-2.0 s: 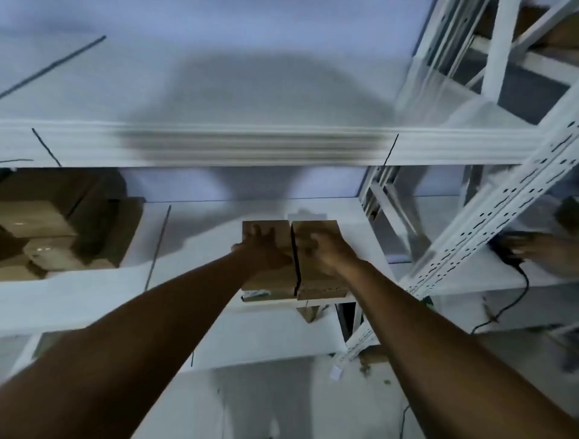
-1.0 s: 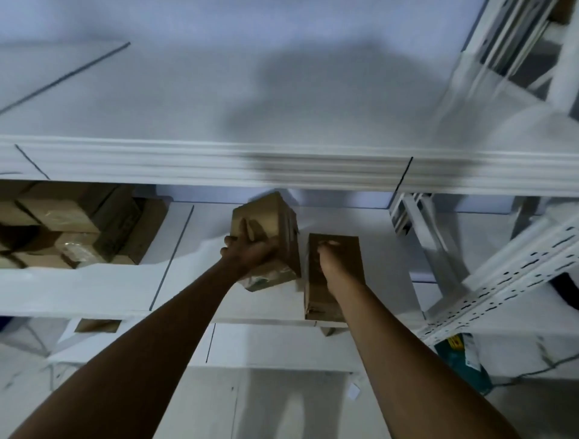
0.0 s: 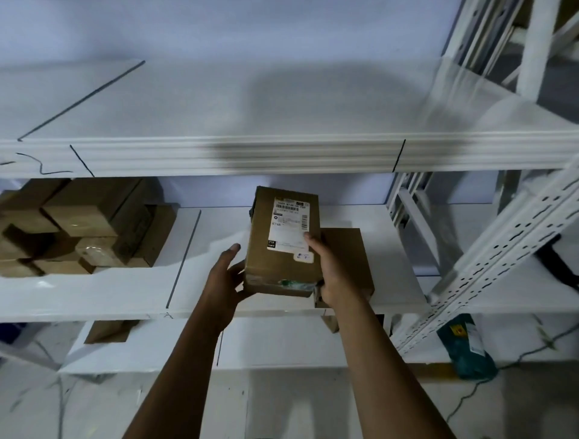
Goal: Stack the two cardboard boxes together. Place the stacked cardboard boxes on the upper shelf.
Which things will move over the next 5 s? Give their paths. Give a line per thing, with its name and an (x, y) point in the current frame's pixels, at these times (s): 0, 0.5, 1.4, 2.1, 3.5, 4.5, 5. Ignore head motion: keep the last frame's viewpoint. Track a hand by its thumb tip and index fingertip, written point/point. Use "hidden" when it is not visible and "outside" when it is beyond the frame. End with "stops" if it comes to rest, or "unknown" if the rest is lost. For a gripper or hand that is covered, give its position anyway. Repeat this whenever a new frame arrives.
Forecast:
cardboard box with green and white tape: (283, 241) (280, 228) (279, 229) (216, 230) outside outside outside
left hand: (238, 248)/(245, 246) (254, 254)/(248, 231) (252, 248)/(250, 232) (170, 255)/(182, 236) outside outside outside
right hand: (301, 234)/(299, 238) (315, 232)/(313, 218) (308, 224)/(299, 222) (234, 229)/(229, 229) outside outside outside

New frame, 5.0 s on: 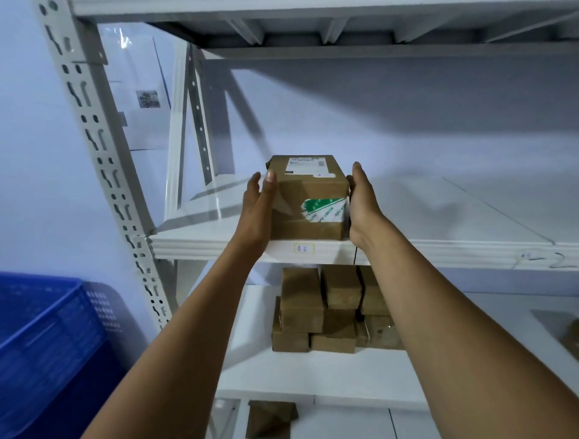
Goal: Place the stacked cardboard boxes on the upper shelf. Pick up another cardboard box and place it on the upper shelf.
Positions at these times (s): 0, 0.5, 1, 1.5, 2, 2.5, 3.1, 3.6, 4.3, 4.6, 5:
cardboard box with green and white tape: (308, 196) (304, 193) (304, 193) (304, 193) (312, 193) (312, 193) (307, 193) (298, 189) (298, 189) (298, 189) hidden
left hand: (271, 170)/(271, 171) (267, 221)/(259, 206) (401, 285)/(355, 259) (327, 252)/(281, 233) (305, 228)/(281, 223) (289, 235)/(282, 234) (273, 233)/(270, 239) (286, 255)/(289, 248) outside outside outside
right hand: (354, 167)/(321, 182) (373, 194)/(364, 195) (533, 273)/(495, 261) (500, 310)/(461, 288) (370, 180)/(347, 196) (356, 196)/(339, 214) (335, 230)/(337, 226) (375, 246)/(387, 213) outside outside outside

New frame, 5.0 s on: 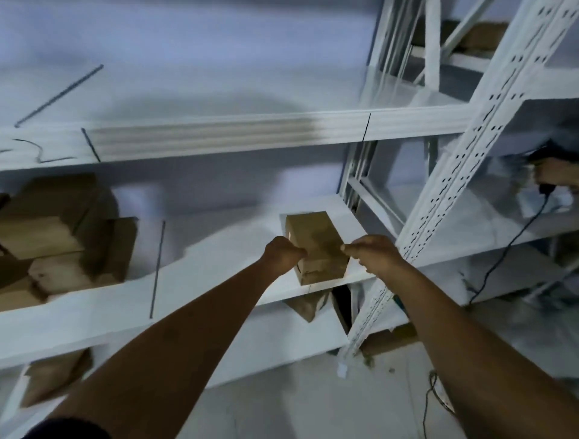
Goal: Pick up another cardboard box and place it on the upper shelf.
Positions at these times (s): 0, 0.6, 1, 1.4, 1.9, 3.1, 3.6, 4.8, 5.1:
brown cardboard box with white shipping label: (316, 246) (305, 245) (295, 214) (301, 206) (310, 204) (317, 200) (306, 199) (293, 224) (238, 250)
left hand: (307, 252)/(295, 257) (306, 245)/(304, 253) (300, 203)/(300, 199) (316, 201)/(305, 194) (311, 196)/(303, 197) (354, 211)/(311, 198) (341, 210)/(300, 197) (326, 245)/(283, 229) (265, 292)/(204, 278)
right hand: (339, 247)/(348, 256) (325, 243)/(332, 248) (320, 210)/(321, 220) (328, 194)/(329, 209) (353, 196)/(331, 212) (361, 198)/(352, 192) (353, 195)/(342, 192) (346, 224)/(333, 218) (287, 261)/(274, 247)

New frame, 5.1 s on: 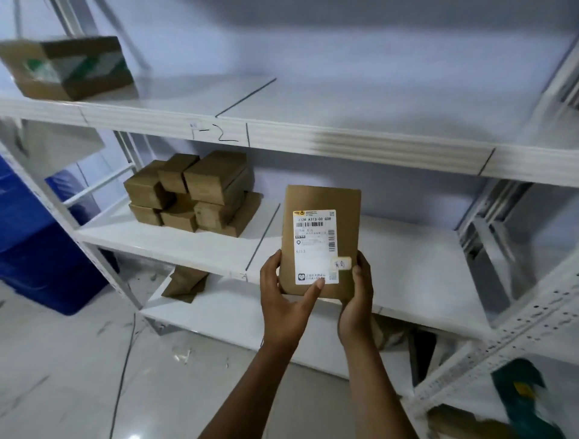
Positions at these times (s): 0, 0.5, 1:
brown cardboard box with white shipping label: (320, 242) (160, 119) (178, 45)
left hand: (323, 277)/(283, 247) (154, 177)/(120, 146) (159, 58)/(147, 37)
right hand: (352, 263)/(347, 248) (197, 158)/(222, 138) (200, 43)/(215, 58)

